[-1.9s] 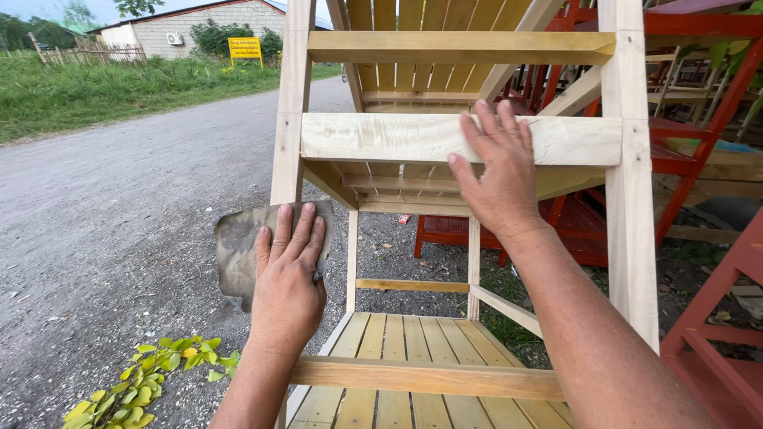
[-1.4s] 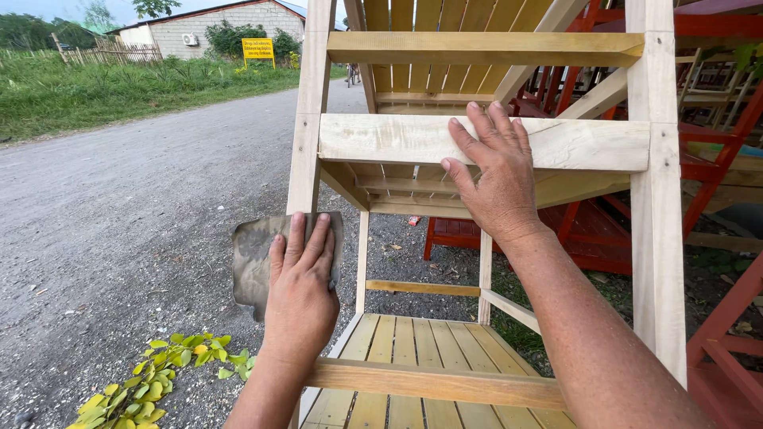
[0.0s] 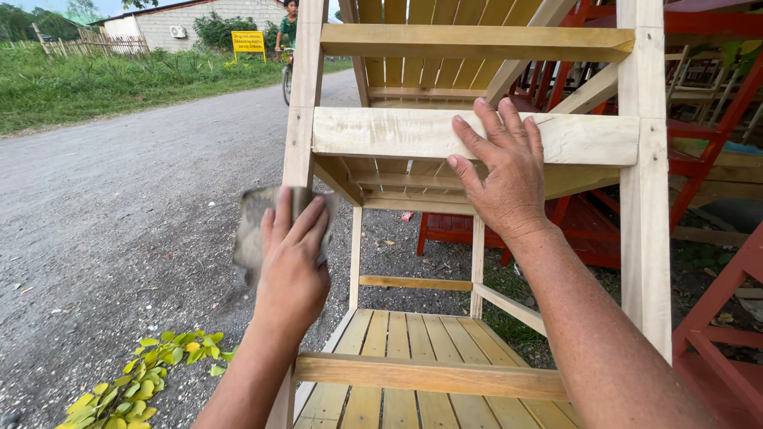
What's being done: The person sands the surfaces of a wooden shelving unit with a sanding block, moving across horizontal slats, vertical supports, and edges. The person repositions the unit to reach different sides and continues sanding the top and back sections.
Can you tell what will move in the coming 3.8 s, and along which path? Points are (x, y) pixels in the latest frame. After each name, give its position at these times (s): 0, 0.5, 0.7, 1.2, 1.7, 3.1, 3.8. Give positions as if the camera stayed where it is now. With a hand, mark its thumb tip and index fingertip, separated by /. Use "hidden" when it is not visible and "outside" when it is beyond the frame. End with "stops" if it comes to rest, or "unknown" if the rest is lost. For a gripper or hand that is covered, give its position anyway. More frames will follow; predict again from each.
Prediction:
worn gray sandpaper sheet: (284, 232) (424, 117) (417, 109) (391, 150) (281, 75) (611, 152) (526, 278)
left hand: (315, 253)/(327, 205) (468, 126)/(475, 83) (456, 117)/(465, 79) (438, 157)/(446, 106) (342, 53)/(321, 12) (650, 189)/(696, 117) (609, 273)/(628, 200)
right hand: (450, 157)/(455, 123) (508, 120)/(506, 98) (504, 123)/(508, 106) (518, 164)/(523, 162) (515, 159)/(517, 163) outside outside

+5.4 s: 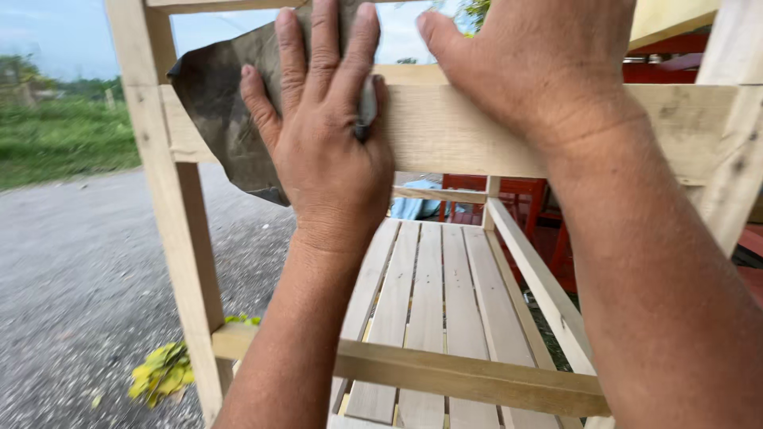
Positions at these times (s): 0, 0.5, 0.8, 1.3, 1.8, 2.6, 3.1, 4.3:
worn gray sandpaper sheet: (272, 101) (311, 128) (326, 125) (340, 125) (388, 142) (566, 149) (501, 128) (177, 168)
left hand: (355, 85)/(348, 22) (374, 119)/(365, 67) (389, 118)/(377, 57) (397, 140)/(392, 75) (446, 151)/(446, 79) (577, 193)/(638, 119) (532, 156)/(561, 82) (232, 163)/(202, 123)

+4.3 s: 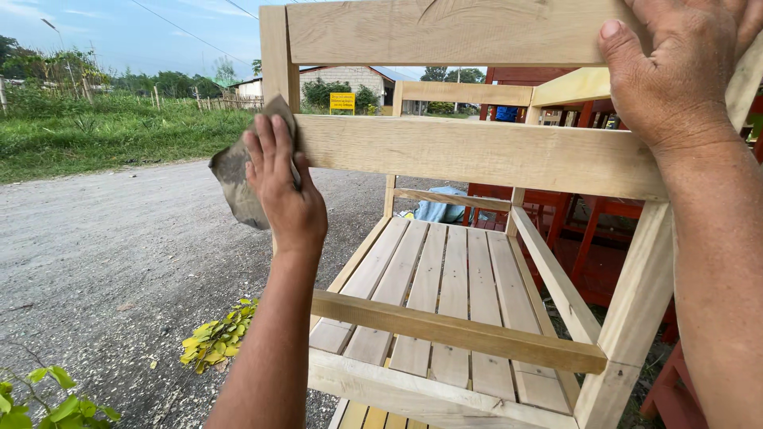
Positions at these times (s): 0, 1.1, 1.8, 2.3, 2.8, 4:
worn gray sandpaper sheet: (255, 164) (273, 261) (401, 23) (592, 49) (605, 59) (620, 233)
left hand: (297, 163)/(277, 129) (310, 253)/(295, 221) (433, 49)/outside (617, 73)/(668, 6) (634, 101)/(702, 26) (644, 283)/(682, 262)
right hand: (621, 44)/(626, 13) (632, 49)/(640, 13) (604, 36)/outside (721, 72)/outside outside (653, 115)/(719, 22)

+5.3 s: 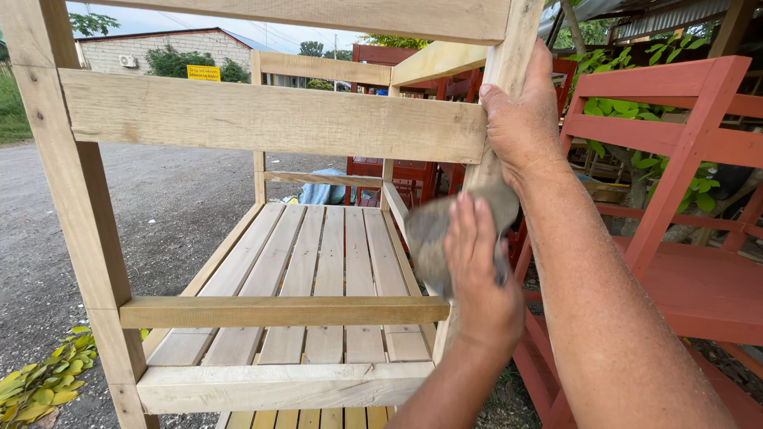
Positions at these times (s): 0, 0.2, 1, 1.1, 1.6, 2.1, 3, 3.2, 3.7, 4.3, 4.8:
worn gray sandpaper sheet: (458, 236) (452, 246) (455, 236) (456, 218) (447, 228) (445, 226) (454, 294) (450, 203) (451, 261) (439, 353) (433, 358)
left hand: (496, 244)/(476, 199) (483, 237)/(464, 200) (484, 239)/(467, 195) (483, 227)/(465, 190) (467, 226)/(462, 200) (457, 229)/(455, 226) (478, 320)/(498, 294) (467, 269)/(484, 252) (461, 320)/(471, 295) (463, 391)/(470, 359) (456, 393)/(464, 360)
right hand: (486, 91)/(528, 33) (486, 91)/(531, 32) (490, 89)/(532, 35) (492, 91)/(536, 39) (489, 90)/(529, 37) (488, 90)/(531, 37) (479, 93)/(515, 39) (477, 91)/(514, 40) (485, 113)/(511, 64) (523, 289)/(502, 259) (521, 297)/(498, 271)

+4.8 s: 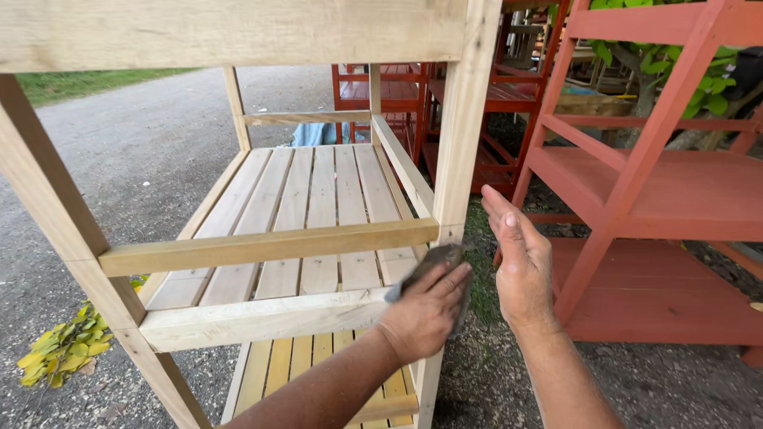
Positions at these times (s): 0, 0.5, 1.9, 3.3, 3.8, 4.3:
worn gray sandpaper sheet: (432, 281) (424, 280) (438, 343) (455, 277) (448, 289) (442, 347)
left hand: (454, 310)/(462, 281) (454, 315)/(459, 293) (449, 363)/(456, 334) (463, 329)/(459, 318) (458, 335)/(453, 324) (446, 373)/(436, 367)
right hand: (512, 213)/(489, 191) (514, 218)/(491, 198) (524, 235)/(502, 214) (518, 248)/(496, 226) stops

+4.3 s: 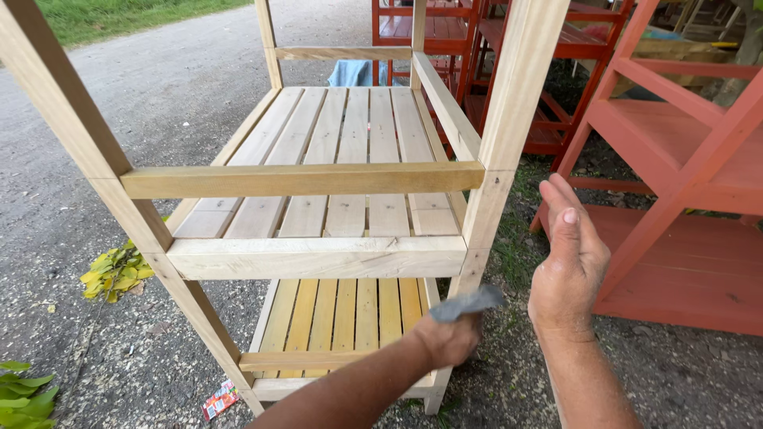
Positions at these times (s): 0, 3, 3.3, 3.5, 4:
worn gray sandpaper sheet: (466, 305) outside outside outside outside
left hand: (467, 330)/(458, 323) outside unknown
right hand: (572, 208)/(544, 186) outside outside outside outside

